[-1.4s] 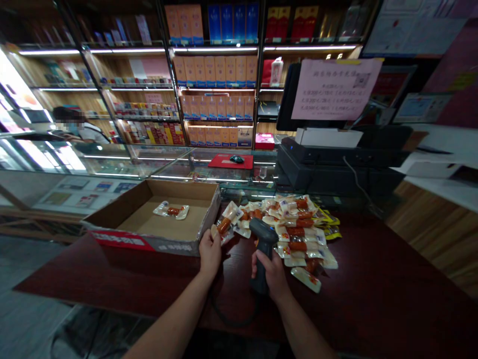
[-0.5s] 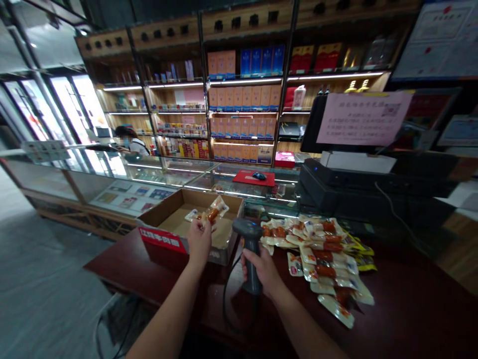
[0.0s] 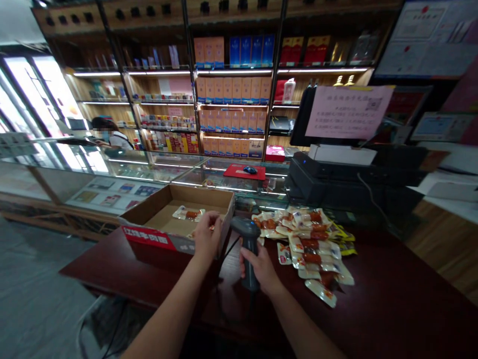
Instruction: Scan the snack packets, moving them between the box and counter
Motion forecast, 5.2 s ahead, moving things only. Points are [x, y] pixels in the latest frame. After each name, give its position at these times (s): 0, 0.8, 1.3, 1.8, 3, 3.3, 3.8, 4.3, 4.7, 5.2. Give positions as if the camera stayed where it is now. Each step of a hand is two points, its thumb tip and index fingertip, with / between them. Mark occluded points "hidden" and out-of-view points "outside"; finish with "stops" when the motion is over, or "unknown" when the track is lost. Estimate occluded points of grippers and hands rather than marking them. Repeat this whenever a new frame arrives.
black handheld barcode scanner: [249, 245] [293, 259] [286, 261] [284, 259] [288, 255] [289, 259] [287, 260] [286, 262] [287, 263] [270, 253]
white and orange snack packet: [203, 216] [202, 229] stops
white and orange snack packet: hidden [263, 224] [249, 232] [250, 226] [196, 225] stops
white and orange snack packet: hidden hidden hidden hidden [261, 229] [260, 226] [252, 227] [248, 231] [246, 232] [237, 224]
left hand: [221, 220]/[221, 218] [255, 228]/[254, 233] [237, 231]/[233, 237] [235, 227]/[233, 234] [261, 231]/[260, 240] [257, 229]/[259, 234] [244, 226]/[244, 231] [233, 230]/[234, 233] [232, 230]/[233, 233] [219, 224]/[221, 227]
right hand: [241, 248]/[243, 245] [285, 259]/[285, 262] [280, 260]/[279, 260] [277, 257]/[276, 262] [281, 255]/[280, 254] [283, 259]/[281, 262] [281, 259]/[280, 257] [280, 260]/[279, 259] [281, 260]/[280, 260] [264, 252]/[263, 248]

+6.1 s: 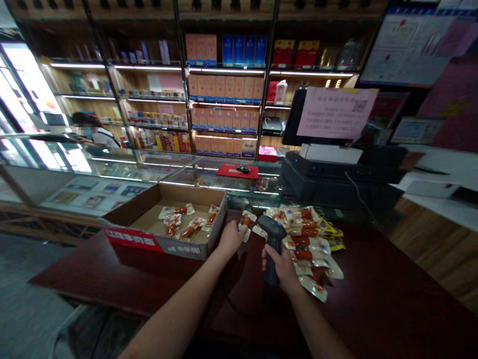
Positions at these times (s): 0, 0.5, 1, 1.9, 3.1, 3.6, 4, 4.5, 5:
black handheld barcode scanner: [273, 244] [274, 256] [268, 260] [244, 246] [311, 260] [302, 262] [286, 262] [281, 261] [258, 253]
white and orange snack packet: [246, 222] [243, 216] [254, 221] [212, 200] [184, 221] stops
white and orange snack packet: hidden hidden hidden hidden [284, 217] [265, 219] [266, 220] [260, 216] [205, 215]
left hand: [244, 229]/[240, 225] [241, 227]/[237, 222] [247, 232]/[242, 227] [211, 210]/[203, 211] [290, 222]/[290, 224] [253, 222]/[253, 226] [253, 224]/[253, 227] [247, 222]/[248, 224] [210, 214]/[207, 214]
right hand: [264, 244]/[266, 243] [267, 255]/[267, 252] [262, 261]/[261, 257] [236, 251]/[237, 245] [304, 261]/[303, 257] [295, 265]/[295, 266] [278, 264]/[276, 256] [273, 264]/[272, 256] [247, 259]/[249, 252]

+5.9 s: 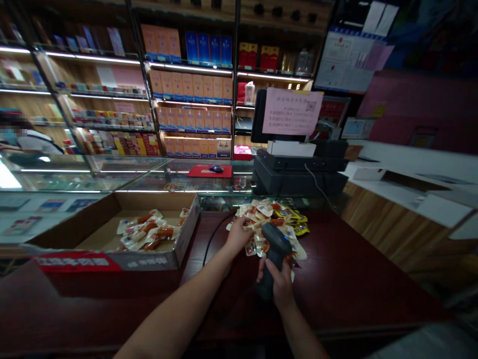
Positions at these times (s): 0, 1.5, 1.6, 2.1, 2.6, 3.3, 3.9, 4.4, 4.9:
black handheld barcode scanner: [273, 253] [237, 253] [225, 253] [200, 251] [249, 247] [272, 250] [269, 251] [267, 252] [211, 236]
white and orange snack packet: [252, 221] [203, 195] [184, 198] [122, 237] [107, 240] stops
white and orange snack packet: hidden hidden hidden hidden hidden [244, 215] [233, 217] [224, 219] hidden
left hand: [254, 231]/[253, 223] [193, 215]/[192, 218] [177, 218]/[177, 221] [131, 232]/[135, 226] [225, 218]/[224, 221] [235, 217]/[232, 221] unknown
right hand: [266, 256]/[264, 262] [229, 262]/[228, 254] [218, 262]/[217, 253] [191, 260]/[191, 252] [241, 254]/[242, 249] [266, 253]/[267, 251] [262, 255]/[262, 260] [261, 256]/[262, 256] [204, 243]/[205, 235]

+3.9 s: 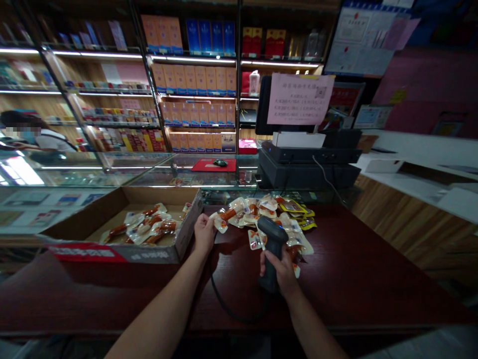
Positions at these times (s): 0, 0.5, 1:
black handheld barcode scanner: [273, 246] [271, 247] [213, 230]
white and orange snack packet: [237, 211] [227, 213] hidden
right hand: [266, 250]/[266, 254] [264, 250]/[265, 251] [206, 237]/[207, 229]

